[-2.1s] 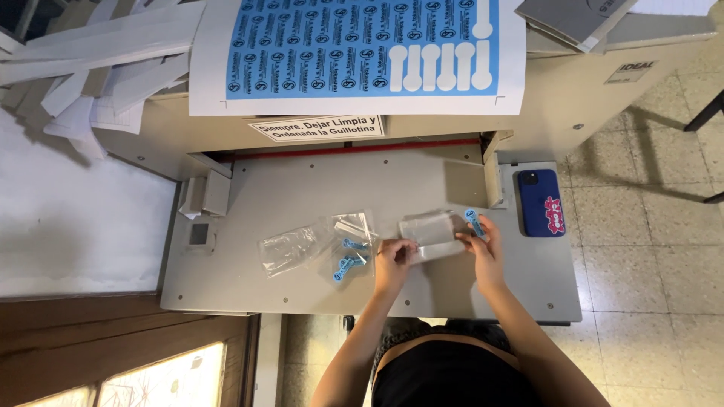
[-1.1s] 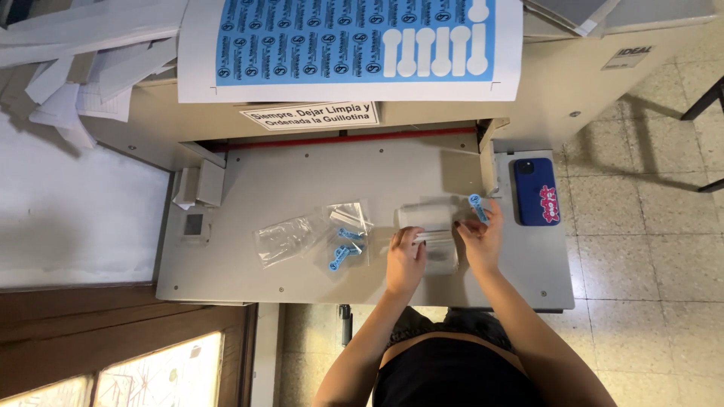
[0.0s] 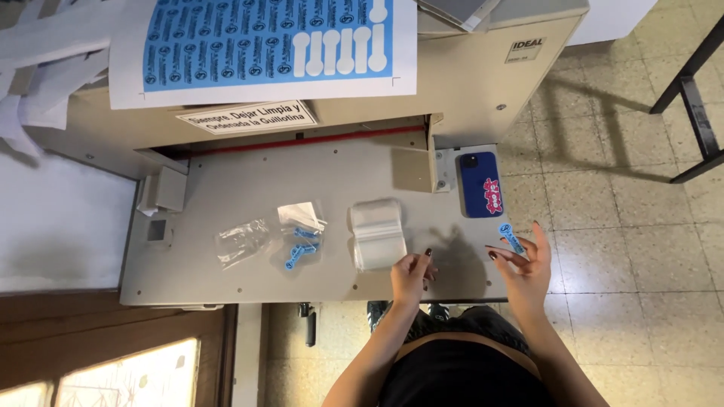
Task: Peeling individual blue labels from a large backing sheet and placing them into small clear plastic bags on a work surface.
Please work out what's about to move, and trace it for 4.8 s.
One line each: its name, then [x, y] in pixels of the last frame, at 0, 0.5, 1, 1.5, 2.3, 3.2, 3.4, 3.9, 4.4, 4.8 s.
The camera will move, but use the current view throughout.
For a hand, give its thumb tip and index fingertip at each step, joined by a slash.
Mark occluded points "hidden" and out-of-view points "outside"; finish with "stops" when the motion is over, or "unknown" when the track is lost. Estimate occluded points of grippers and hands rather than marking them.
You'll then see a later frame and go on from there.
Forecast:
blue label: [511, 239] [481, 263] [480, 267] [462, 273] stops
left hand: [429, 252]/[432, 265] [448, 266]/[454, 257] [448, 280]/[445, 253] [450, 280]/[451, 280] [450, 279]/[447, 282] stops
right hand: [495, 258]/[538, 225] [487, 290]/[504, 246] [485, 272]/[485, 255] [477, 275]/[468, 264] [478, 275]/[473, 265] stops

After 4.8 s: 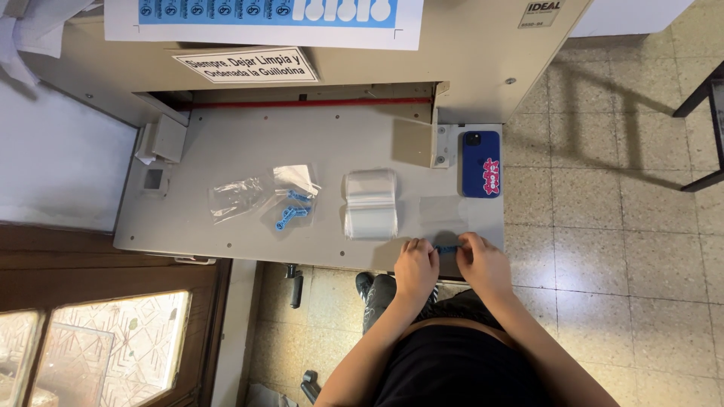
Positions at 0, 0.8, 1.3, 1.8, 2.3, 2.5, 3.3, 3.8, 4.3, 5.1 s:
blue label: [447, 250] [406, 256] [375, 261] [266, 221] [277, 223] stops
small clear plastic bag: [443, 225] [441, 227] [384, 250] [252, 195] [281, 187] [281, 198] stops
stack of clear plastic bags: [371, 205] [371, 205] [371, 205] [371, 205] [371, 205] [368, 202] [364, 203] [366, 202] [362, 200] [357, 200]
left hand: [434, 254]/[428, 260] [447, 279]/[450, 249] [362, 258]/[366, 250] [236, 215]/[239, 207] [283, 205]/[282, 204] [333, 210]/[338, 197] [342, 218]/[360, 195] [349, 204]/[342, 174] [350, 208]/[357, 181] [344, 229]/[351, 183]
right hand: [460, 250]/[461, 241] [468, 270]/[460, 250] [452, 247]/[450, 233] [380, 228]/[381, 211] [363, 215]/[374, 193] [368, 213]/[379, 195] [372, 217]/[378, 196] [372, 209]/[378, 182] [369, 214]/[375, 186] [362, 226]/[368, 189]

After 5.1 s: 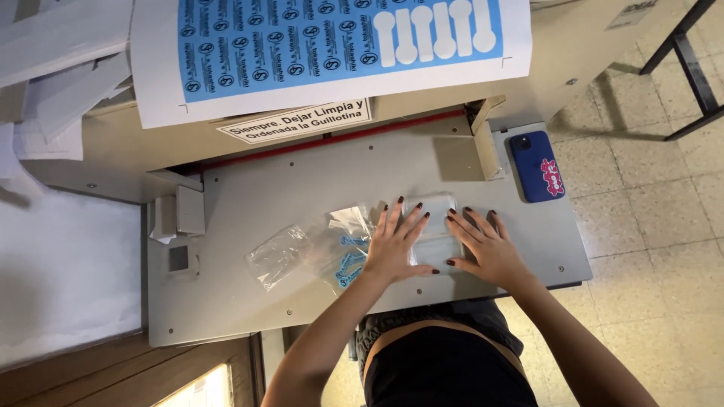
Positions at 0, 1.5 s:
small clear plastic bag: [436, 233] [492, 238]
left hand: [436, 270]/[425, 218] [449, 260]/[442, 222]
right hand: [449, 260]/[447, 221] [501, 250]/[503, 222]

